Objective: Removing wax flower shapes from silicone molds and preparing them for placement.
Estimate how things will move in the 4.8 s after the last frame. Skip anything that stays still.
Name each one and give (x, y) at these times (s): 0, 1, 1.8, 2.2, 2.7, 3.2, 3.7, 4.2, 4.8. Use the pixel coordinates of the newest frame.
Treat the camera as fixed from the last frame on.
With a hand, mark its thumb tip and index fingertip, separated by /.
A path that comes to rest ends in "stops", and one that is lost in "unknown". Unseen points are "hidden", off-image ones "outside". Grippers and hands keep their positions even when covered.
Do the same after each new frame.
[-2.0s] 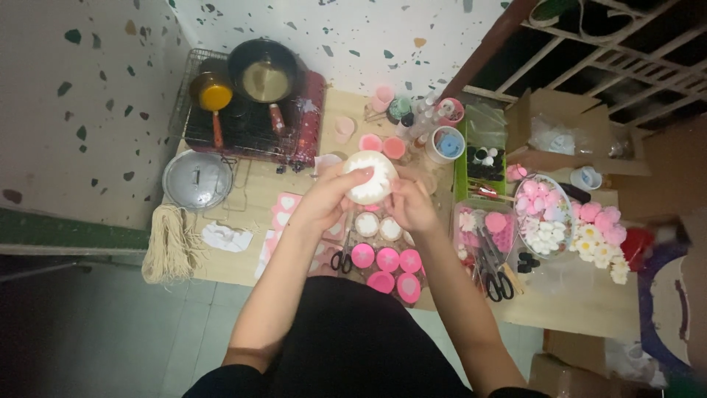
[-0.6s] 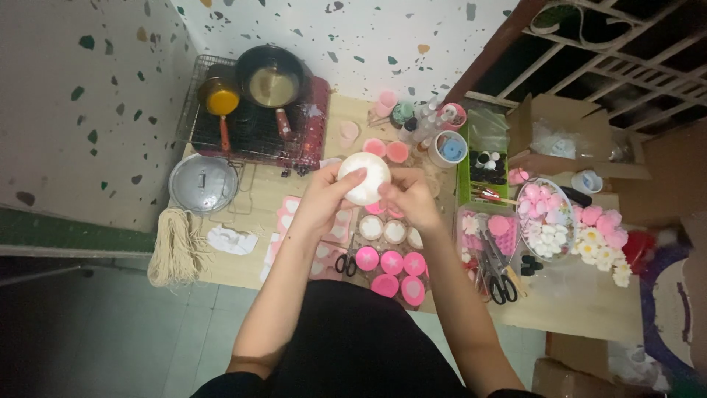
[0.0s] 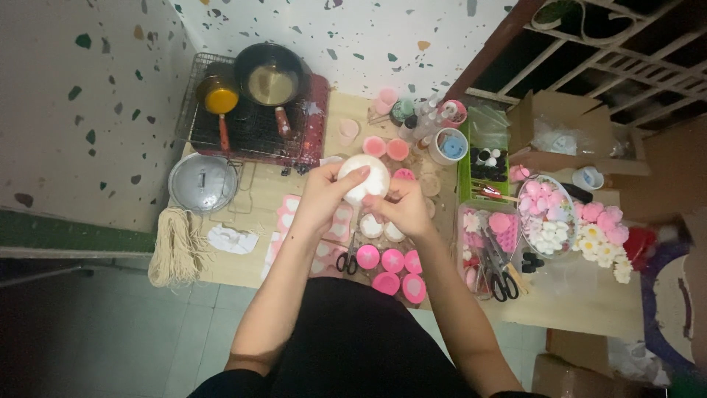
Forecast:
beige round silicone mold: (363, 180) (361, 197) (358, 210) (429, 229) (549, 273) (546, 258) (467, 265) (453, 237) (286, 279)
white wax daisy: (365, 179) (363, 201) (361, 209) (430, 231) (553, 271) (603, 234) (572, 213) hidden hidden
left hand: (363, 171)/(367, 172) (358, 187)/(363, 189) (348, 197)/(351, 206) (418, 213)/(424, 218) (533, 257)/(543, 264) (539, 248)/(540, 250) (461, 260)/(455, 261) (441, 236)/(439, 229) (268, 281)/(273, 275)
right hand: (368, 200)/(366, 195) (348, 216)/(377, 174) (346, 224)/(379, 193) (435, 245)/(447, 222) (569, 284)/(580, 268) (615, 236)/(606, 234) (576, 216)/(576, 216) (648, 232)/(644, 242) (323, 229)/(321, 224)

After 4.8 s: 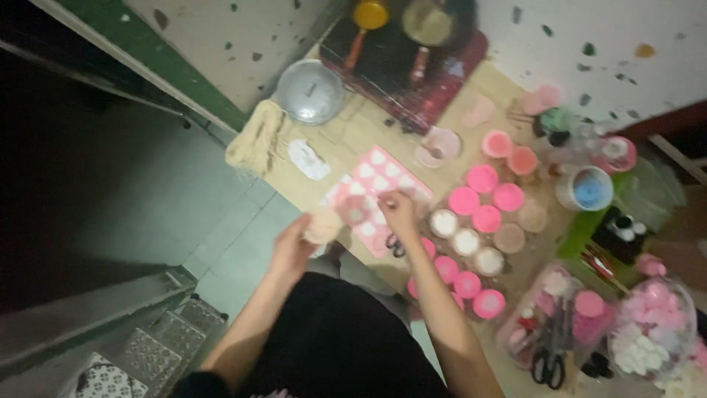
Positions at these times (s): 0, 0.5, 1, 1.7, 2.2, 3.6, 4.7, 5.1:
beige round silicone mold: (321, 226) (217, 237) (246, 201) (334, 146) (368, 162) (402, 212) (410, 226) (441, 249)
left hand: (306, 217)/(313, 215) (196, 234)/(209, 232) (224, 197)/(239, 194) (322, 145)/(339, 138) (357, 163)/(368, 152) (397, 217)/(407, 197) (406, 221)/(406, 214) (439, 244)/(440, 234)
right hand: (379, 202)/(380, 196) (330, 174)/(332, 173) (327, 168)/(327, 164) (343, 167)/(349, 157) (369, 184)/(380, 175) (404, 225)/(409, 225) (527, 363)/(530, 366) (516, 328)/(524, 347)

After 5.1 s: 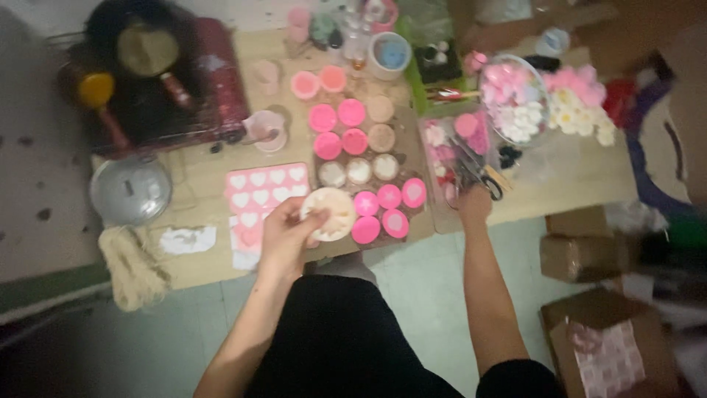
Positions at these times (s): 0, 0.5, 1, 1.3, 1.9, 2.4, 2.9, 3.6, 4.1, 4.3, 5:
beige round silicone mold: (328, 213) (342, 220) (348, 229) (350, 231) (353, 233) (347, 226) (354, 210) (348, 214) (353, 212) (354, 216) (356, 195)
thin wooden skewer: hidden (449, 189) (436, 203) (440, 204) (439, 210) (450, 232) (395, 210) (334, 186) (326, 187) (326, 191) (453, 175)
left hand: (322, 214)/(317, 205) (333, 217)/(333, 202) (339, 226)/(339, 209) (342, 228)/(341, 208) (344, 231)/(345, 210) (340, 217)/(342, 200) (337, 198)/(344, 194) (342, 202)/(346, 202) (342, 199)/(349, 197) (341, 202)/(350, 199) (338, 189)/(341, 188)
right hand: (451, 191)/(467, 196) (432, 207)/(439, 189) (387, 217)/(405, 202) (391, 218)/(407, 205) (390, 221)/(405, 210) (375, 227)/(383, 222) (363, 219)/(366, 207) (357, 223)/(358, 214) (353, 220)/(360, 209) (358, 224)/(365, 219) (417, 181)/(414, 176)

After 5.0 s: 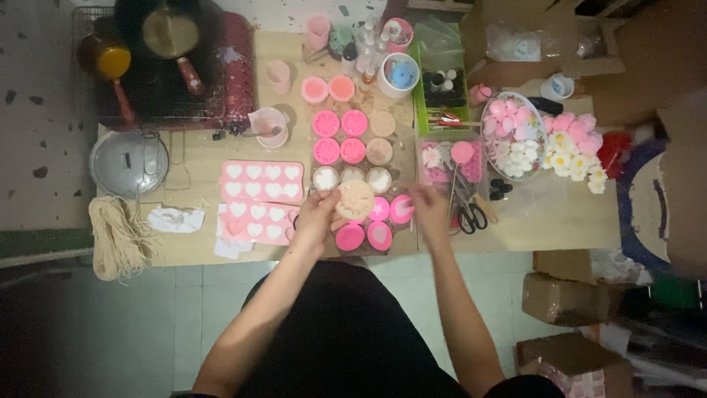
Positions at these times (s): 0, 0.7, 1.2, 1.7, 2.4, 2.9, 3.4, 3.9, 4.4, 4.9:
beige round silicone mold: (355, 200) (399, 150) (403, 144) (403, 141) (404, 153) stops
beige round silicone mold: (379, 179) (379, 179) (379, 179) (379, 179) (375, 169) (378, 153) (362, 163) (353, 176) (349, 193) (346, 203)
white wax daisy: (379, 179) (379, 179) (379, 179) (379, 179) (375, 168) (378, 153) (362, 163) (353, 176) (349, 193) (346, 203)
left hand: (337, 192)/(341, 191) (316, 214)/(320, 211) (258, 254)/(259, 254) (265, 248)/(270, 247) (272, 246)/(254, 244) (323, 179)/(322, 175) (357, 165)/(353, 155) (349, 172)/(361, 173) (348, 202)/(357, 191) (339, 214)/(352, 206)
right hand: (416, 195)/(413, 189) (408, 142)/(407, 137) (409, 134)/(407, 132) (406, 141)/(409, 136) (363, 175)/(390, 160) (369, 164)/(390, 136) (379, 175)/(375, 173) (373, 198)/(369, 190) (362, 207)/(360, 206) (352, 230)/(351, 220)

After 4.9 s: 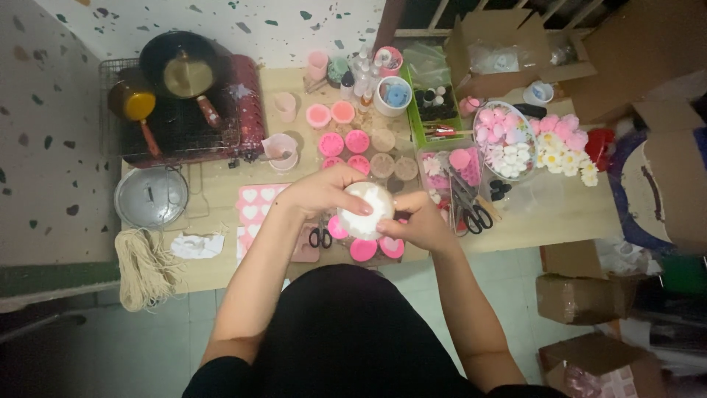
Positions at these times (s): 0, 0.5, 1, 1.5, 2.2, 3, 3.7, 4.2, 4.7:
beige round silicone mold: (366, 210) (367, 221) (358, 204) (335, 222) (337, 212) (348, 206) (347, 194) (353, 188) (354, 188)
white wax daisy: (366, 210) (367, 221) (358, 204) (335, 222) (337, 212) (348, 206) (347, 194) (353, 188) (354, 188)
left hand: (367, 212)/(376, 205) (367, 228)/(378, 215) (361, 208)/(367, 196) (337, 216)/(337, 216) (336, 209)/(344, 198) (346, 196)/(357, 192) (343, 183)/(351, 182) (349, 181)/(351, 173) (349, 179)/(358, 178)
right hand: (378, 228)/(375, 220) (386, 217)/(390, 219) (361, 187)/(365, 196) (341, 201)/(341, 206) (350, 209)/(353, 217) (364, 213)/(361, 219) (361, 205)/(362, 206) (363, 201)/(361, 198) (365, 201)/(365, 206)

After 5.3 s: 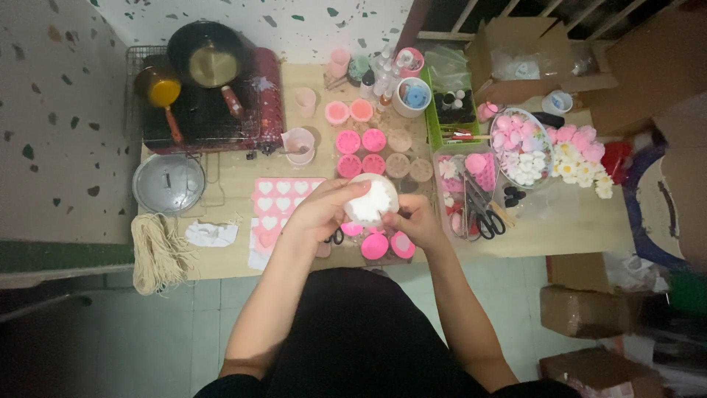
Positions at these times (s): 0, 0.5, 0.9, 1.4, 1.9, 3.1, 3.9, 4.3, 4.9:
beige round silicone mold: (371, 200) (374, 193) (376, 204) (414, 223) (519, 239) (633, 175) (532, 172) (471, 186) (329, 246)
white wax daisy: (371, 200) (374, 193) (379, 204) (416, 224) (521, 237) (651, 198) (616, 156) (593, 159) hidden
left hand: (364, 183)/(374, 184) (368, 180)/(375, 181) (365, 180)/(377, 187) (410, 194)/(417, 202) (495, 223)/(500, 231) (622, 165)/(618, 171) (530, 169)/(516, 168) (461, 187)/(454, 185) (320, 248)/(318, 249)
right hand: (385, 217)/(384, 217) (370, 220)/(408, 177) (356, 220)/(403, 187) (401, 234)/(433, 201) (536, 247)/(562, 210) (638, 213)/(681, 187) (601, 157)/(636, 148) (585, 163)/(612, 151) (387, 160)/(389, 160)

